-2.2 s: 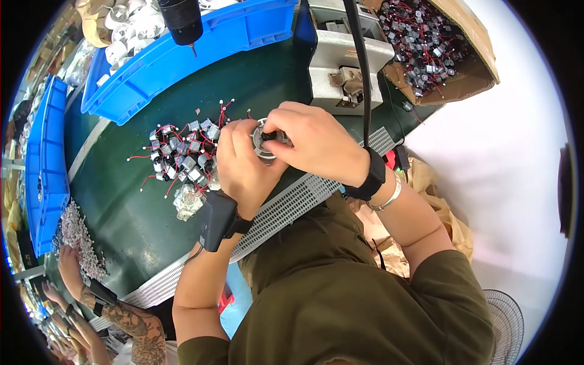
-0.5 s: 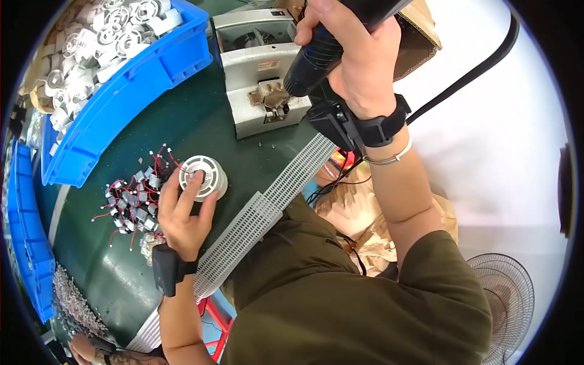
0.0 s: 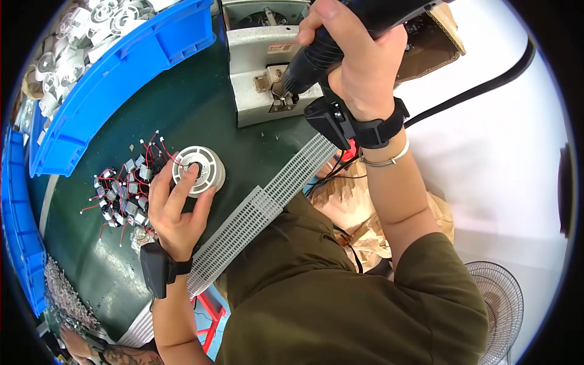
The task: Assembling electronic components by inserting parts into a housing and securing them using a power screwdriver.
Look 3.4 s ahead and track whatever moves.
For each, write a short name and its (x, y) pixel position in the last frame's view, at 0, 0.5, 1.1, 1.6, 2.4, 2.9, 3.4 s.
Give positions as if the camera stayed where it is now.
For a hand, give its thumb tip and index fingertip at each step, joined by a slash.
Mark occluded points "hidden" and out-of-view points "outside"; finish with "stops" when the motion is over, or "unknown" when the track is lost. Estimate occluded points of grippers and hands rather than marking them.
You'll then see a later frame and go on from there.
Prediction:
black power screwdriver: (345, 36) (356, 36) (225, 76) (219, 90) (196, 39) (186, 27) (113, 12)
round white plastic housing: (195, 170) (190, 171) (183, 178) (184, 177) (117, 202) (58, 249) (58, 249)
left hand: (204, 190)/(193, 165) (206, 187)/(194, 166) (214, 183)/(199, 168) (216, 184)/(201, 167) (151, 189)/(129, 181) (128, 174)/(112, 168) (110, 153)/(108, 132)
right hand: (314, 4)/outside (317, 35)/(313, 23) (121, 66)/(147, 9) (128, 96)/(137, 40) outside (131, 19)/outside (150, 164)/(140, 138)

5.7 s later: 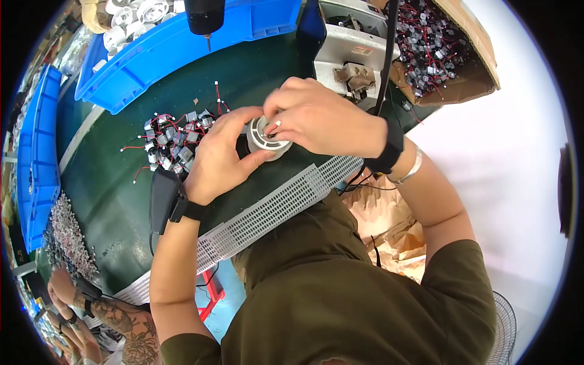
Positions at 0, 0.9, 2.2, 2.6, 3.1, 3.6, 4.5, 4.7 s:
black power screwdriver: (205, 15) (408, 45) (415, 64) (332, 58) (330, 61) (320, 64) (330, 16) (299, 15)
round white plastic housing: (270, 133) (269, 132) (272, 132) (273, 131) (273, 131) (272, 132) (235, 120) (92, 155)
left hand: (269, 157)/(261, 115) (262, 155)/(260, 131) (272, 154)/(268, 134) (276, 153)/(271, 135) (276, 154)/(271, 135) (275, 154)/(271, 135) (232, 137)/(208, 115) (97, 150)/(82, 152)
right hand: (284, 137)/(275, 128) outside (412, 22)/outside (296, 13)/outside (300, 13)/outside (285, 17)/outside outside outside

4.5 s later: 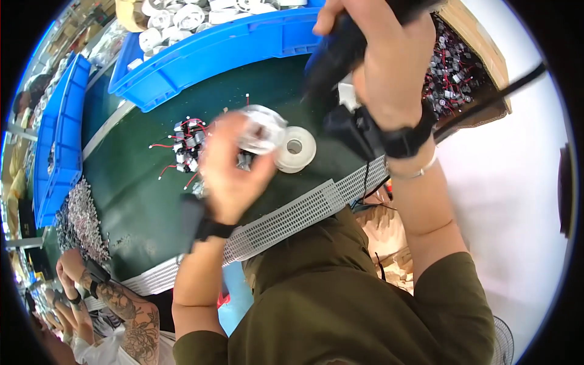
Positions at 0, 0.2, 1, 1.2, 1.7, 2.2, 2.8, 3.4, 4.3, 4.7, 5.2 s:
black power screwdriver: (349, 41) (322, 37) outside outside outside outside outside (299, 3) (430, 84) (445, 87) (346, 81)
round white plastic housing: (260, 130) (117, 146) (113, 157) (113, 157) (113, 157) (113, 157) hidden hidden hidden hidden hidden
small motor with red wires: hidden hidden (214, 115) (223, 126) (280, 112) (316, 131) (288, 143) hidden hidden (285, 144) (289, 144)
left hand: (256, 145)/(235, 122) (123, 143)/(107, 142) (202, 105)/(205, 107) (198, 96)/(204, 96) (159, 13)/(153, 7) (296, 150)/(283, 117) (292, 169)/(290, 114) (295, 164)/(294, 143) unknown
right hand: outside outside (236, 128)/(230, 108) (234, 136)/(226, 128) (282, 128)/(268, 103) (323, 140)/(316, 118) (300, 154)/(288, 145) outside (417, 59)/(427, 40) (414, 70)/(425, 49) (327, 44)/(339, 2)

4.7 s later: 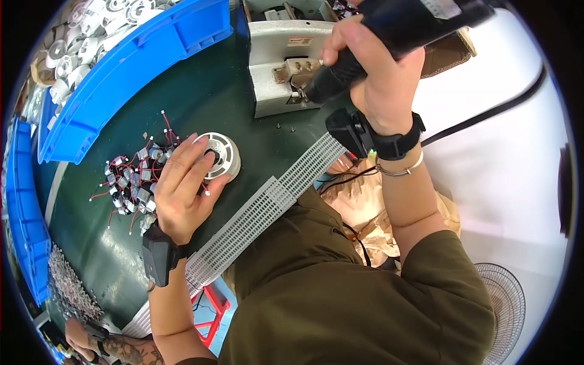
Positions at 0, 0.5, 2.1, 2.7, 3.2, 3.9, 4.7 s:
black power screwdriver: (388, 38) (228, 74) (198, 86) (215, 9) outside (99, 0) (99, 0)
round white plastic housing: (214, 154) (213, 156) (217, 154) (120, 157) (64, 219) stops
small motor with red wires: hidden hidden hidden hidden hidden (151, 148) (234, 141)
left hand: (221, 175)/(210, 155) (229, 173)/(216, 157) (234, 174)/(218, 155) (137, 163)/(112, 159) (110, 164)/(103, 151) (163, 165)/(145, 145) (100, 133)/(79, 118)
right hand: (338, 25)/outside (172, 40)/outside (139, 103)/(127, 38) outside outside (160, 145)/(152, 127) (242, 144)/(236, 127)

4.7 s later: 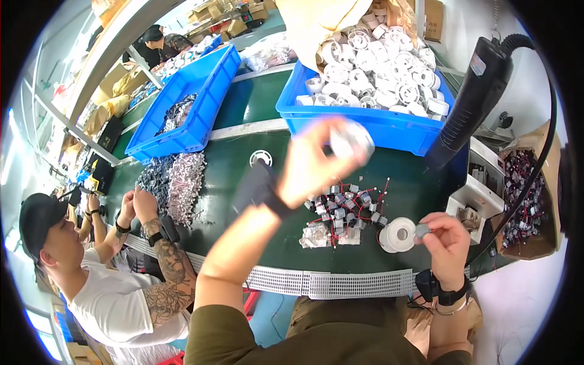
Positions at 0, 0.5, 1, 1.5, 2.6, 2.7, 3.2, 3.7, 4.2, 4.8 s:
black power screwdriver: (473, 102) (473, 102) (473, 102) (473, 102) (512, 197) (514, 203) (507, 205) (515, 219) (459, 202) (454, 200)
round white plastic housing: (351, 141) (400, 231) (397, 224) (403, 231) (395, 227) (396, 228) (395, 229) (400, 228) stops
small motor with red wires: (422, 230) (412, 223) (399, 223) hidden (388, 226) (390, 227) (389, 227) (394, 228) stops
left hand: (357, 155)/(342, 128) (395, 247)/(398, 216) (395, 242)/(398, 205) (399, 252)/(408, 218) (382, 241)/(392, 225) (380, 242)/(391, 225) (378, 243)/(389, 225) (387, 245)/(394, 227) stops
right hand: (424, 235)/(427, 224) (418, 229)/(420, 215) (401, 231)/(406, 223) (458, 182)/(471, 152) (512, 185)/(518, 173) (511, 186)/(520, 173) (499, 191)/(509, 172) (504, 211)/(506, 188) (451, 183)/(460, 151) (435, 184)/(445, 157)

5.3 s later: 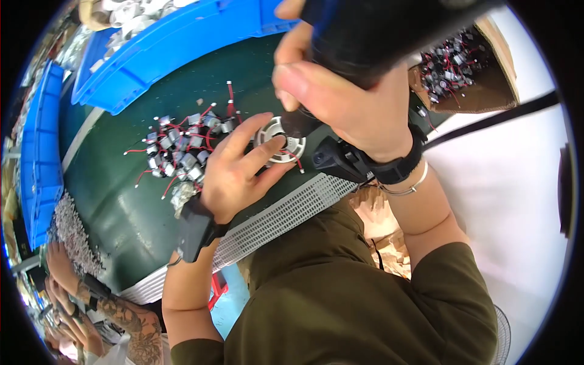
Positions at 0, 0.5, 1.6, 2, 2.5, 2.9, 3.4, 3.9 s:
black power screwdriver: (351, 50) outside outside stops
round white plastic housing: (281, 140) (98, 140) (81, 178) (81, 178) (81, 178) (81, 178) (81, 178) hidden
round white plastic housing: hidden hidden hidden hidden (127, 76) (280, 140) (285, 144) (279, 141)
small motor with red wires: hidden hidden (216, 113) (230, 106) (304, 98) (330, 111) (320, 116) (281, 139)
left hand: (286, 165)/(281, 140) (109, 137)/(93, 134) (207, 131)/(203, 103) (150, 3)/(131, 0) (139, 81)/(107, 68) (293, 163)/(283, 130) (293, 174)/(281, 135) (284, 160)/(266, 120)
right hand: (277, 89)/(277, 37) outside (219, 130)/(207, 102) (244, 118)/(231, 94) (308, 113)/(299, 84) (334, 125)/(329, 87) (332, 126)/(324, 104) (289, 143)/(283, 128)

